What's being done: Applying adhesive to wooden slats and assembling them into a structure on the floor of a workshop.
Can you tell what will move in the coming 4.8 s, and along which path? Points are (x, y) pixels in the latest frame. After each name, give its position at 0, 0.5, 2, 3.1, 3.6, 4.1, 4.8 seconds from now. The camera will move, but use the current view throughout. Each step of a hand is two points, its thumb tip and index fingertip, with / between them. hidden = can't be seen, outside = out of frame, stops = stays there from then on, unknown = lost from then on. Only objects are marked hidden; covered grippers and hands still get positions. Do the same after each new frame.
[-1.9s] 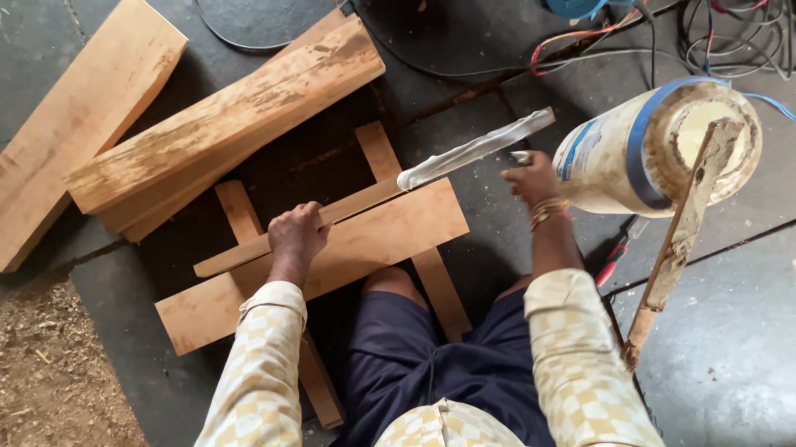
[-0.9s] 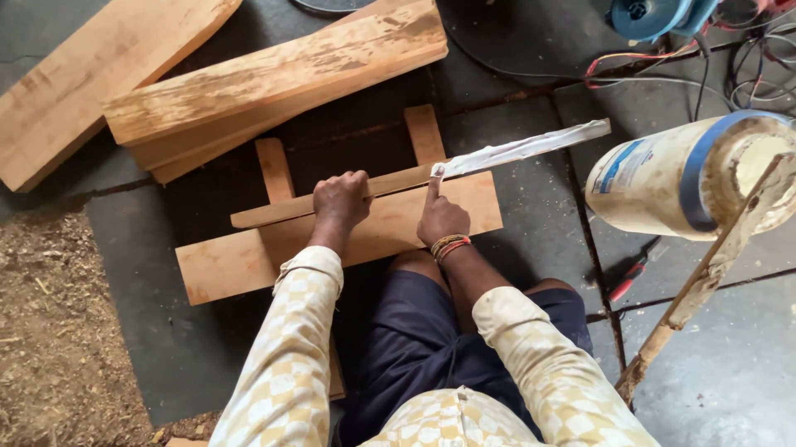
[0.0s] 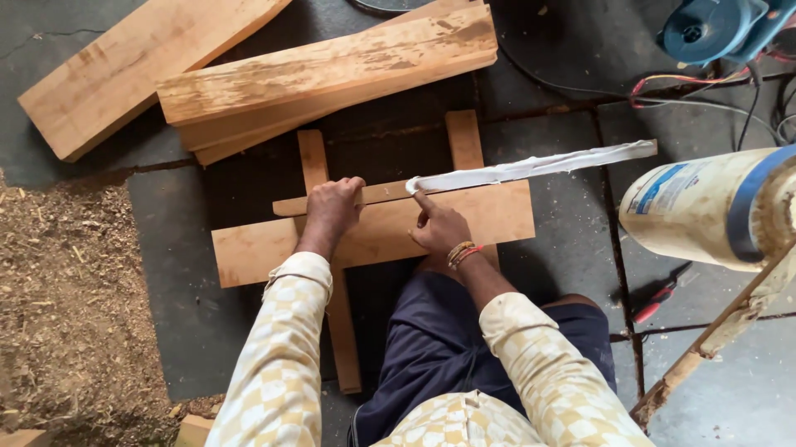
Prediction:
glue-coated wooden slat: (466, 179) (465, 175) (465, 174) (462, 178) (508, 149) (536, 148) (524, 147)
left hand: (360, 204)/(361, 185) (353, 197)/(358, 184) (358, 200)/(358, 187) (342, 214)/(329, 179) (380, 190)/(366, 176) (393, 183)/(392, 167) (389, 175)/(385, 165)
right hand: (418, 232)/(419, 187) (489, 209)/(523, 163) (422, 228)/(427, 194) (415, 229)/(432, 184) (556, 180)/(599, 135) (594, 174)/(617, 127) (486, 195)/(510, 145)

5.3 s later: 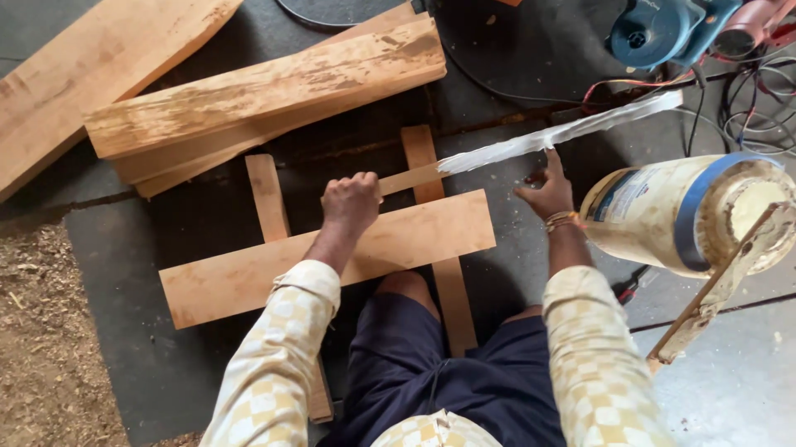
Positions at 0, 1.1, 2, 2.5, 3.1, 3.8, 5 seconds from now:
glue-coated wooden slat: (510, 149) (526, 150) (519, 149) (523, 140) (489, 143) (484, 145) (482, 149)
left hand: (376, 195)/(368, 191) (375, 203)/(380, 197) (369, 199)/(376, 189) (373, 197)/(375, 187) (334, 197)/(339, 172) (342, 198)/(341, 175) (335, 205)/(338, 178)
right hand: (510, 190)/(545, 144) (497, 193)/(511, 147) (450, 211)/(450, 174) (437, 227)/(439, 184) (612, 139)/(663, 95) (606, 135)/(647, 94) (452, 201)/(459, 174)

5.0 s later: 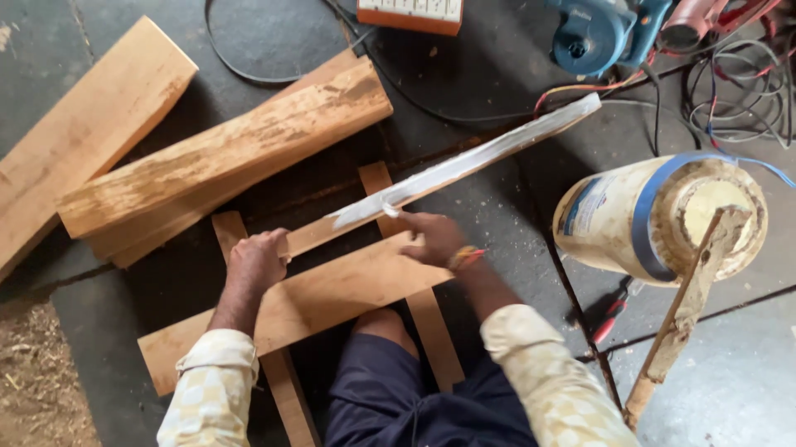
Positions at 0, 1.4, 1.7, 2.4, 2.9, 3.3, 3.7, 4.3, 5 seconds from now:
glue-coated wooden slat: (429, 181) (428, 181) (432, 181) (423, 185) (466, 169) (463, 164) (457, 165) (464, 161) (455, 166)
left hand: (288, 257)/(288, 230) (289, 263)/(287, 244) (289, 264)/(287, 245) (287, 270)/(282, 247) (333, 252)/(328, 233) (329, 252)/(327, 235) (329, 252)/(323, 229) (331, 251)/(318, 233) (327, 255)/(315, 233)
right hand: (404, 238)/(408, 210) (465, 200)/(482, 144) (424, 228)/(425, 175) (379, 260)/(368, 233) (460, 203)/(458, 155) (375, 268)/(367, 217) (398, 250)/(395, 210) (374, 253)/(373, 213) (379, 261)/(387, 200)

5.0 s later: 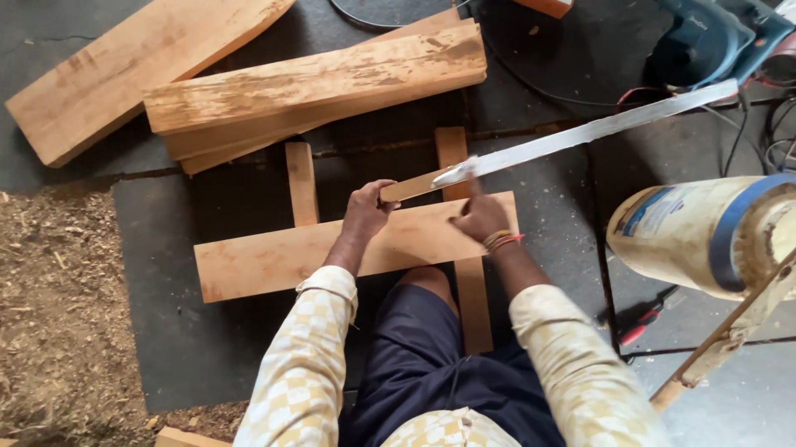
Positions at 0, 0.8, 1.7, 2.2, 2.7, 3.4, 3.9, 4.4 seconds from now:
right hand: (450, 220)/(472, 163) (428, 235)/(438, 194) (413, 234)/(413, 193) (518, 195)/(533, 185) (592, 157)/(592, 156) (431, 217)/(436, 177) (411, 236)/(410, 181) (424, 228)/(453, 167)

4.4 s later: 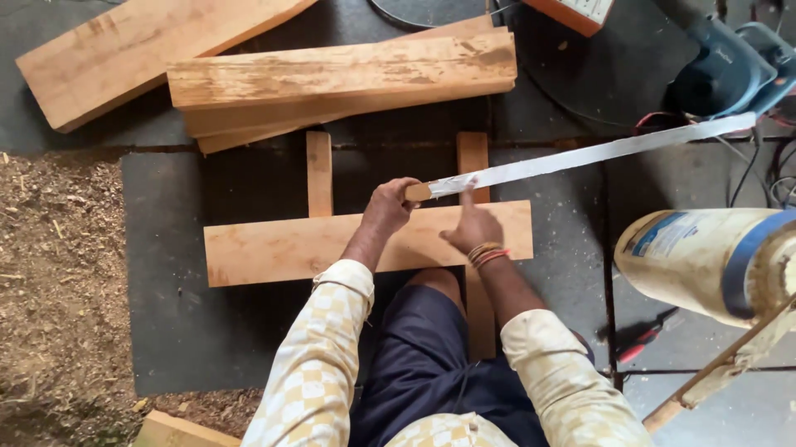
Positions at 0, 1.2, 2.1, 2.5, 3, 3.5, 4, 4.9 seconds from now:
glue-coated wooden slat: (578, 158) (557, 160) (549, 171) (548, 170) (564, 160) (571, 159) stops
right hand: (444, 232)/(479, 174) (694, 152)/(723, 111) (702, 166)/(743, 119) (656, 182)/(681, 126) (531, 211)/(544, 152) (426, 242)/(414, 193) (439, 233)/(443, 183) (414, 230)/(416, 201)

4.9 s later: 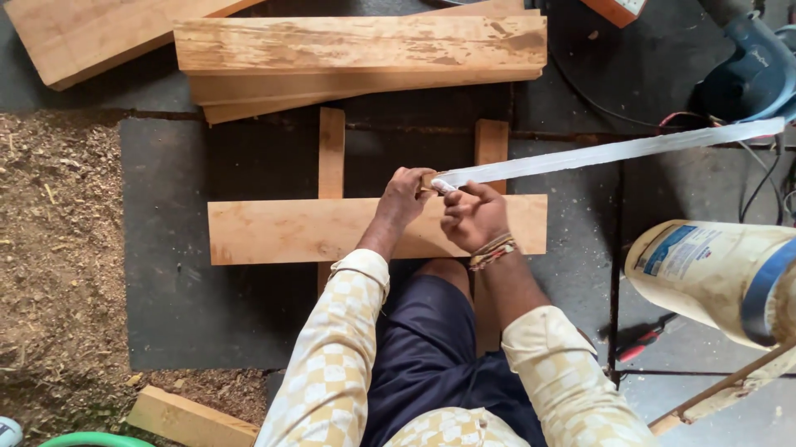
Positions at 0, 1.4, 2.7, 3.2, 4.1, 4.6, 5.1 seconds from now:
long wooden glue stick: (734, 389) (734, 389) outside outside outside outside outside
white and blue adhesive jar: (715, 279) (715, 279) (704, 278) (693, 289) (694, 301) (693, 324) (714, 319)
left hand: (432, 192)/(433, 171) (431, 189)/(432, 170) (792, 325)/outside (778, 321)/(790, 242) (740, 354)/outside (726, 398)/(775, 393) (767, 378)/outside
right hand: (437, 218)/(439, 187) (454, 201)/(446, 154) outside unknown

